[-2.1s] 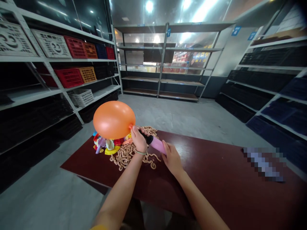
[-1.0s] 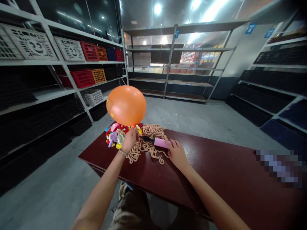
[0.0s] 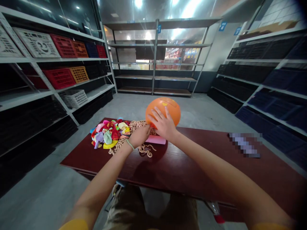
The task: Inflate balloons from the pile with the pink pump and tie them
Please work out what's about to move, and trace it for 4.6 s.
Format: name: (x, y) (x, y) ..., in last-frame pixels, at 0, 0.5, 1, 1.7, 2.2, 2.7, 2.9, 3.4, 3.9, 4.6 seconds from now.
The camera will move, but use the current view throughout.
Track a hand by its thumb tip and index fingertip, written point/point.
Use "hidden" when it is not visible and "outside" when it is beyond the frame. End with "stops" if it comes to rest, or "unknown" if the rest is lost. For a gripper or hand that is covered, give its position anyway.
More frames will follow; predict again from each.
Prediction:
orange balloon: (164, 112) (168, 103) (158, 108) (162, 119) (161, 119) (166, 120) (168, 121) (165, 123) (171, 119) (178, 97)
beige string piece: (151, 146) (151, 146) (151, 146) (151, 146) (159, 136) (160, 102) (154, 95) (153, 112) (159, 120) (156, 120)
left hand: (152, 128)/(151, 132) (144, 121)/(143, 129) (141, 127)/(141, 131) (143, 130)/(143, 132) (148, 127)/(147, 130) (153, 126)/(152, 131) (153, 126)/(153, 130) (151, 122)/(151, 124) (153, 121)/(152, 124) (153, 116)/(153, 120)
right hand: (154, 126)/(148, 116) (157, 121)/(150, 114) (151, 131)/(141, 123) (156, 148)/(156, 149) (167, 129)/(166, 130) (168, 87)/(170, 86) (159, 78)/(161, 78) (161, 109)/(160, 109) (170, 123)/(169, 122) (158, 122)/(156, 119)

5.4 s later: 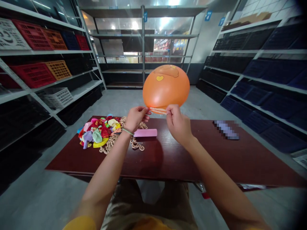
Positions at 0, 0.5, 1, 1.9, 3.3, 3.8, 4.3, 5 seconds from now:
orange balloon: (166, 89) (156, 103) (155, 92) (156, 108) (173, 146) (165, 131) (150, 112) (142, 107)
beige string piece: (158, 111) (159, 106) (156, 111) (160, 106) (151, 124) (145, 117) (143, 120) (138, 119)
left hand: (150, 107)/(149, 111) (145, 100)/(144, 105) (142, 104)/(144, 102) (152, 119)/(157, 118) (150, 120)/(150, 132) (144, 115)/(147, 124) (145, 118)/(144, 120) (146, 125)/(144, 125)
right hand: (168, 113)/(166, 112) (171, 108)/(170, 108) (168, 112)/(167, 112) (169, 95)/(166, 95) (150, 103)/(152, 105) (155, 109)/(153, 114) (157, 122)/(156, 127) (147, 118)/(146, 120)

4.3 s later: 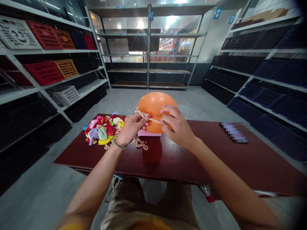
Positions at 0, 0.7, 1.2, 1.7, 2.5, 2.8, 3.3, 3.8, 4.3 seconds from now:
orange balloon: (157, 112) (148, 106) (148, 109) (145, 104) (148, 101) (151, 111) (159, 108) (160, 103) (163, 91)
beige string piece: (149, 119) (144, 118) (143, 116) (144, 119) (147, 119) (148, 118) (153, 118) (159, 126) (160, 107)
left hand: (151, 118)/(150, 120) (152, 124)/(150, 124) (148, 118)/(146, 120) (149, 120)/(145, 121) (149, 119)/(149, 120) (148, 118)/(147, 118) (154, 118)/(152, 120) (161, 125)/(160, 127) (142, 116)/(138, 111)
right hand: (163, 121)/(162, 126) (153, 117)/(152, 119) (152, 120)/(151, 121) (153, 121)/(152, 121) (155, 117)/(154, 121) (161, 118)/(160, 120) (167, 118)/(165, 114) (168, 115)/(180, 108) (167, 103)/(172, 101)

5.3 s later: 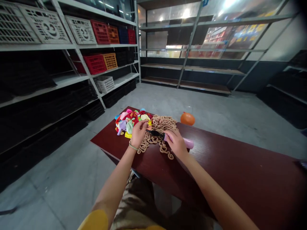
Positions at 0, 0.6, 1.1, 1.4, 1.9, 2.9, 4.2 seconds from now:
pink hand pump: (172, 139) (172, 139) (172, 139) (172, 139) (172, 139) (179, 139) (177, 139)
red printed balloon: hidden (135, 115) (150, 116) (165, 128) (172, 125) (140, 117) (154, 120)
left hand: (146, 123)/(149, 121) (130, 125)/(133, 123) (134, 126)/(136, 124) (160, 131)/(163, 134) (173, 125)/(178, 124) (148, 116)/(146, 116) (159, 118)/(162, 119)
right hand: (167, 135)/(163, 132) (135, 118)/(136, 118) (148, 117)/(148, 115) (169, 120)/(170, 119) (182, 135)/(179, 133) (186, 148)/(184, 138) (181, 148)/(182, 136)

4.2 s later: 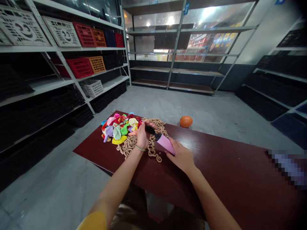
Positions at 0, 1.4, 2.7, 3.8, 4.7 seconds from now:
pink hand pump: (163, 141) (168, 141) (164, 142) (162, 142) (177, 138)
red printed balloon: (140, 124) (119, 107) (137, 108) (114, 102) (112, 113)
left hand: (144, 121)/(148, 123) (135, 111)/(136, 119) (147, 114)/(149, 122) (130, 105)/(131, 111) (134, 110)/(136, 116)
right hand: (168, 150)/(169, 138) (174, 148)/(175, 140) (168, 150)/(170, 141) (168, 150)/(169, 141) (185, 145)/(184, 136)

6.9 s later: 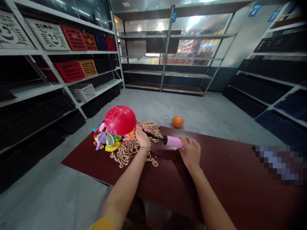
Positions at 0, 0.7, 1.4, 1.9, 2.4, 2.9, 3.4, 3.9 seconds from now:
pink hand pump: (171, 141) (170, 142) (164, 143) (164, 143) (178, 141) (162, 141) (169, 143) (179, 140)
red printed balloon: (120, 121) (121, 119) (123, 119) (114, 123) (115, 119) (119, 117) (115, 118) (114, 119)
right hand: (182, 146)/(180, 138) (181, 147)/(179, 139) (175, 150)/(173, 141) (176, 148)/(174, 140) (188, 146)/(186, 138) (174, 149)/(171, 138) (180, 149)/(177, 141) (190, 146)/(188, 137)

